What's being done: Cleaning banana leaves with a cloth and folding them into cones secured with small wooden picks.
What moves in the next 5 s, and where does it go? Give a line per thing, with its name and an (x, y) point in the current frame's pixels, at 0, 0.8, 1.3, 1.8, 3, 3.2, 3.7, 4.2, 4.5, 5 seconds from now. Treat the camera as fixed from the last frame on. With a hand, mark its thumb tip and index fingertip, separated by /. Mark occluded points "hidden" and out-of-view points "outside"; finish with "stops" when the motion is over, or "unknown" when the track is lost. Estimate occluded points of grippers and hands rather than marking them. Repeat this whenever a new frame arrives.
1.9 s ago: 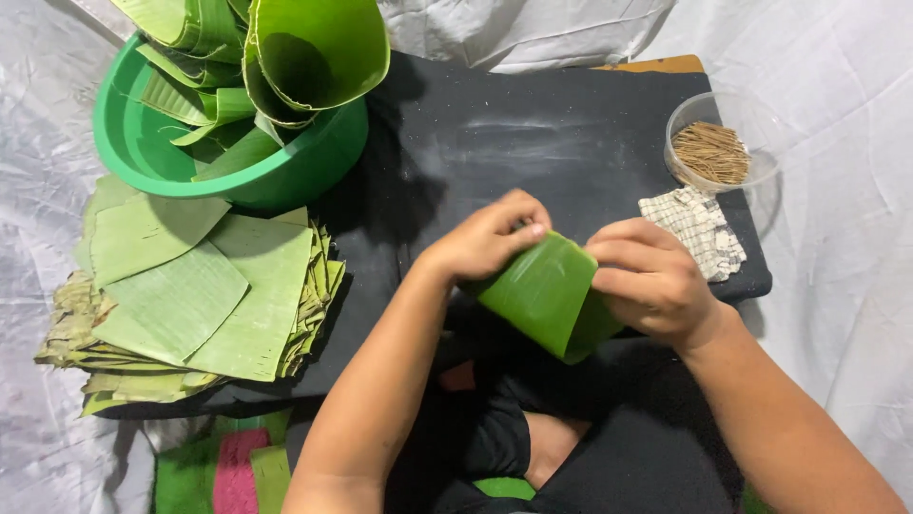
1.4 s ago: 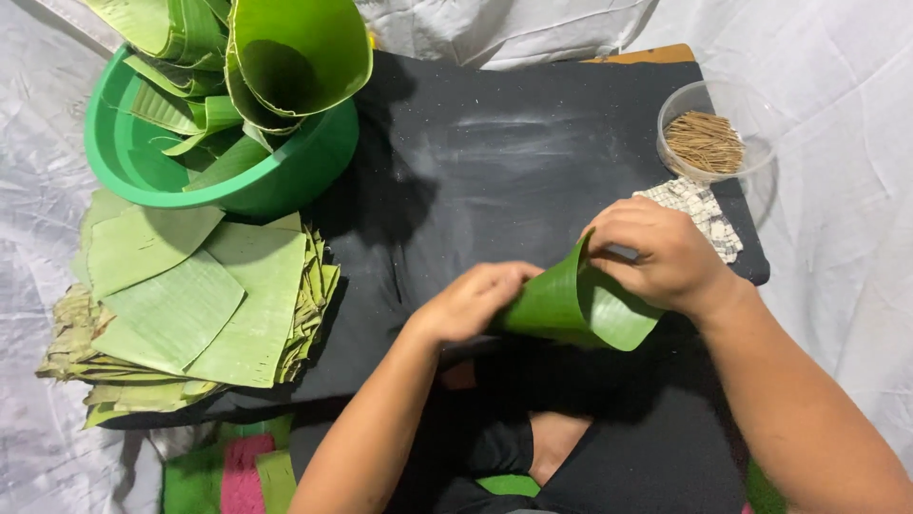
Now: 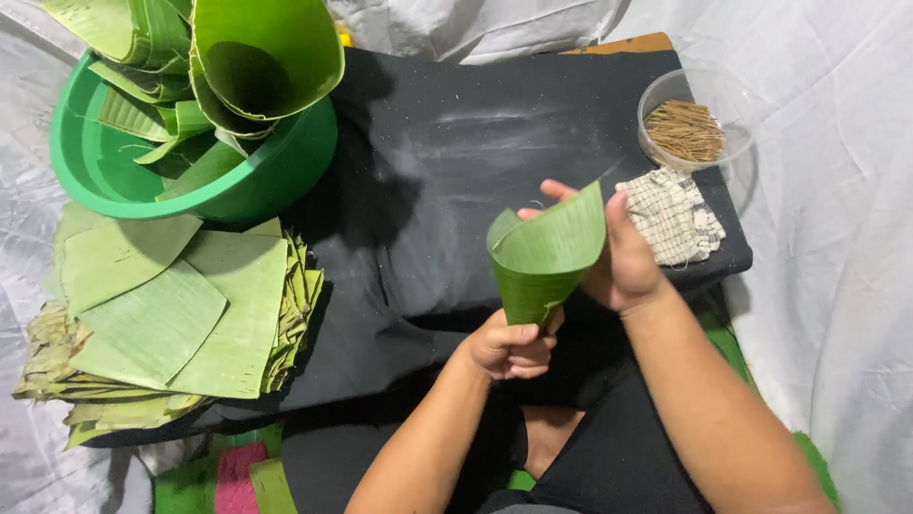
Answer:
banana leaf cone: (542, 260) (550, 259) (550, 254) (569, 181) (625, 71) (628, 71) (623, 77) (628, 72) (625, 75) (622, 82)
left hand: (535, 328)/(545, 329) (528, 298)/(547, 280) (565, 313)/(561, 294) (560, 227)/(572, 235) (597, 103)/(630, 129) (602, 103)/(633, 129) (596, 111)/(630, 133) (604, 106)/(617, 147) (608, 111)/(620, 146) (604, 125)/(621, 155)
right hand: (630, 189)/(546, 184) (624, 211)/(569, 208) (608, 229)/(601, 198) (587, 226)/(601, 188) (692, 149)/(698, 152) (693, 144)/(691, 144) (651, 124)/(646, 118) (646, 122)/(642, 120) (642, 121)/(640, 120) (641, 115)/(636, 111)

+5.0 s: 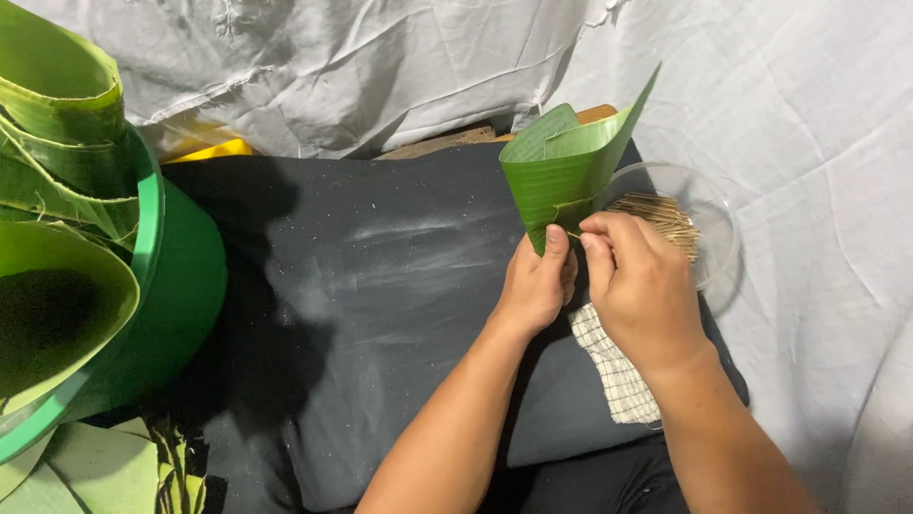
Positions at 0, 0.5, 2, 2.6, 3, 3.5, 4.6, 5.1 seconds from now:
banana leaf cone: (566, 171) (567, 171) (580, 169) (580, 168) (581, 165) (576, 161) (571, 163) (592, 157)
left hand: (548, 227)/(572, 255) (545, 222)/(568, 262) (548, 215)/(580, 250) (547, 219)/(584, 265) (548, 221)/(581, 270) (556, 235)/(591, 225) (561, 241)/(584, 247) (577, 237)/(592, 250)
right hand: (588, 233)/(582, 228) (585, 226)/(588, 230) (610, 240)/(598, 240) (600, 236)/(590, 248) (600, 234)/(592, 253) (592, 233)/(597, 237) (589, 218)/(592, 239) (596, 232)/(629, 221)

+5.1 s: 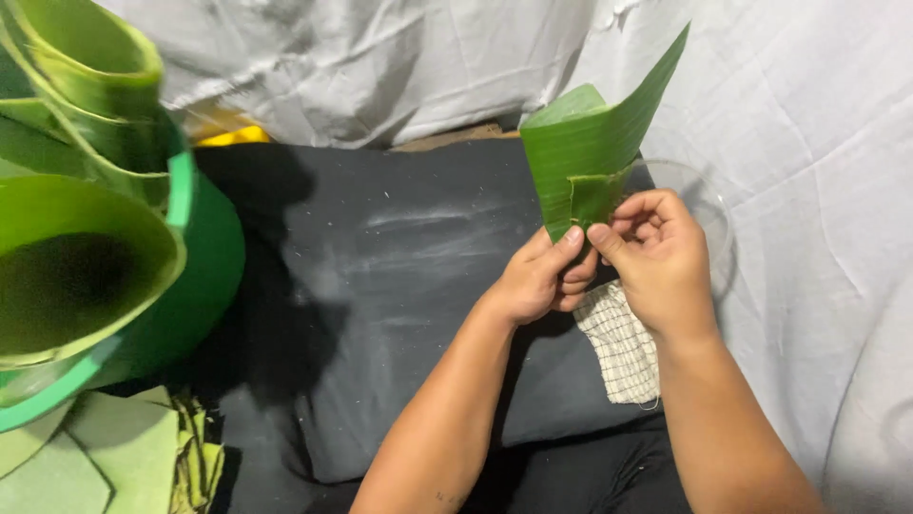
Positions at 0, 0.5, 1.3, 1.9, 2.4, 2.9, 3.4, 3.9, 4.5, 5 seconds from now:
banana leaf cone: (588, 154) (453, 255) (132, 280) (14, 252) (132, 235) (47, 262) stops
flat rectangular banana leaf: (128, 450) (128, 450) (128, 450) (128, 450) (128, 450) (128, 450) (128, 450) (120, 451) (100, 485) (181, 454)
left hand: (574, 228)/(588, 240) (476, 331)/(462, 293) (248, 334)/(193, 300) (115, 315)/outside (175, 285)/(183, 278) (221, 431)/(205, 392) (247, 482)/(246, 458) (236, 499)/(241, 469) (240, 489)/(222, 453) (276, 442)/(243, 391)
right hand: (592, 223)/(621, 214) (488, 309)/(499, 276) (218, 386)/(152, 230) (141, 285)/(122, 256) (209, 258)/(206, 253) (257, 401)/(231, 385) (268, 431)/(249, 420) (272, 453)/(257, 441) (241, 448)/(240, 449) (315, 427)/(278, 355)

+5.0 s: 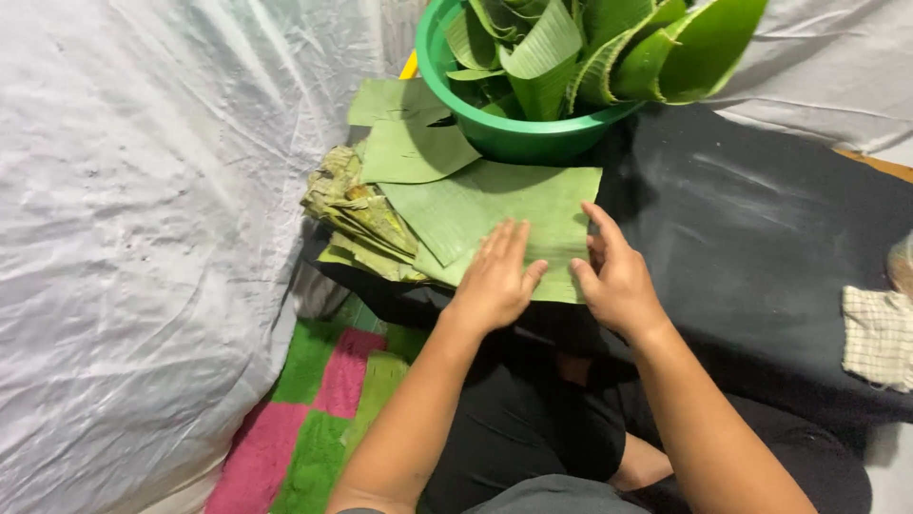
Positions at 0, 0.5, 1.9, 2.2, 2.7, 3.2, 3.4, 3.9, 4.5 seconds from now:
flat rectangular banana leaf: (535, 221) (594, 251) (882, 250) (859, 247) (862, 253) (862, 272) (854, 271) (831, 271) (837, 274)
white checkered cloth: (879, 337) (879, 337) (871, 347) (790, 291) (784, 311) (685, 241) (711, 240) (768, 239) (802, 291)
left hand: (545, 264)/(523, 224) (503, 249)/(485, 213) (645, 269)/(645, 268) (647, 274)/(648, 270) stops
right hand: (579, 270)/(585, 207) (640, 272)/(637, 264) (874, 366)/(901, 331) (788, 303)/(812, 272) (745, 323)/(768, 294) (671, 260)/(654, 230) (676, 251)/(681, 229) (754, 257)/(743, 234) (775, 286)/(785, 264)

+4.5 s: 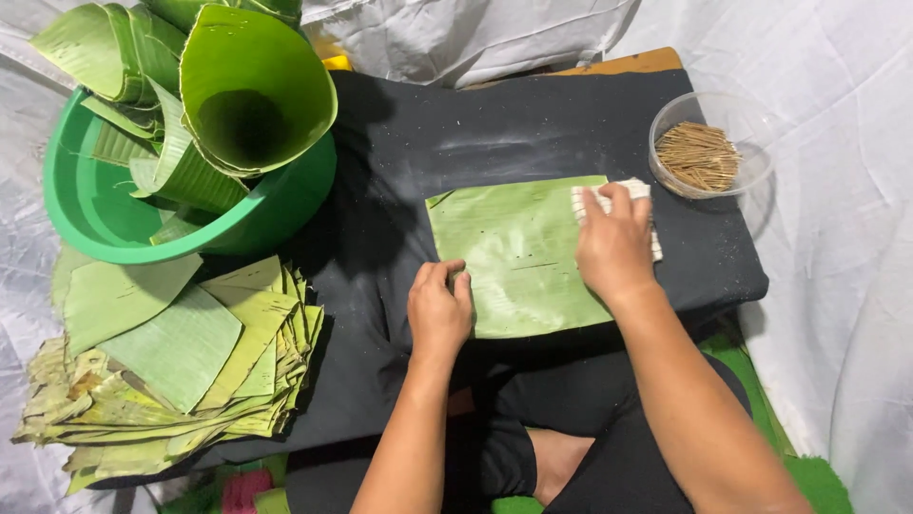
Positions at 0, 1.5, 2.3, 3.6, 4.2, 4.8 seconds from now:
flat rectangular banana leaf: (531, 257) (536, 256) (530, 255) (532, 237) (533, 244) (527, 250)
white checkered cloth: (616, 211) (605, 216) (625, 218) (533, 240) (485, 270) (567, 222)
right hand: (585, 224)/(585, 197) (575, 236)/(572, 208) (614, 236)/(604, 208) (516, 269)/(508, 242) (467, 293)/(453, 273) (565, 222)/(549, 206)

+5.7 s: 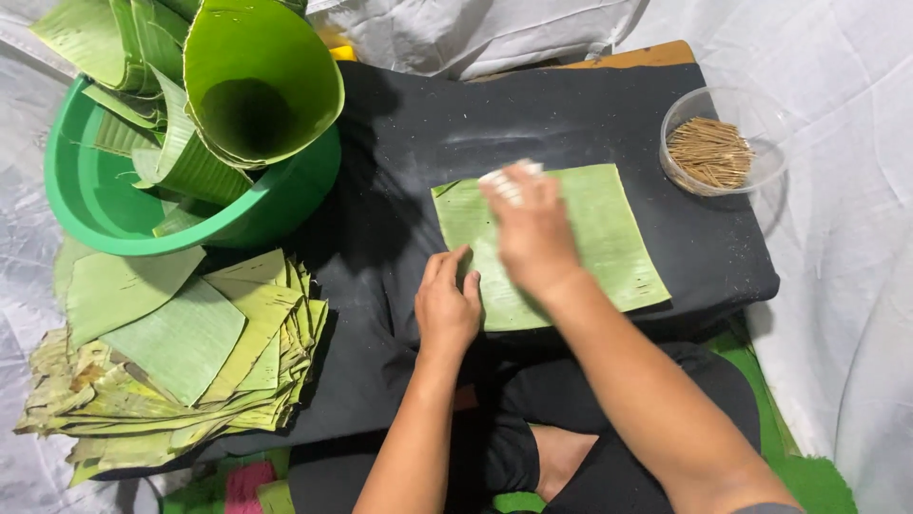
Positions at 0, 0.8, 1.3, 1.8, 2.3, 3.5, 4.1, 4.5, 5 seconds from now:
flat rectangular banana leaf: (551, 247) (553, 247) (540, 248) (543, 238) (546, 248) (534, 256) (553, 256) (538, 257) (536, 255)
white checkered cloth: (514, 186) (504, 230) (631, 223) (562, 266) (514, 224) (610, 195) (526, 214) (628, 203) (595, 258)
right hand: (511, 216)/(489, 192) (485, 255)/(475, 231) (613, 237)/(609, 209) (535, 292)/(525, 267) (506, 255)/(480, 232) (584, 224)/(583, 188) (495, 247)/(500, 210) (613, 233)/(610, 194) (576, 281)/(572, 243)

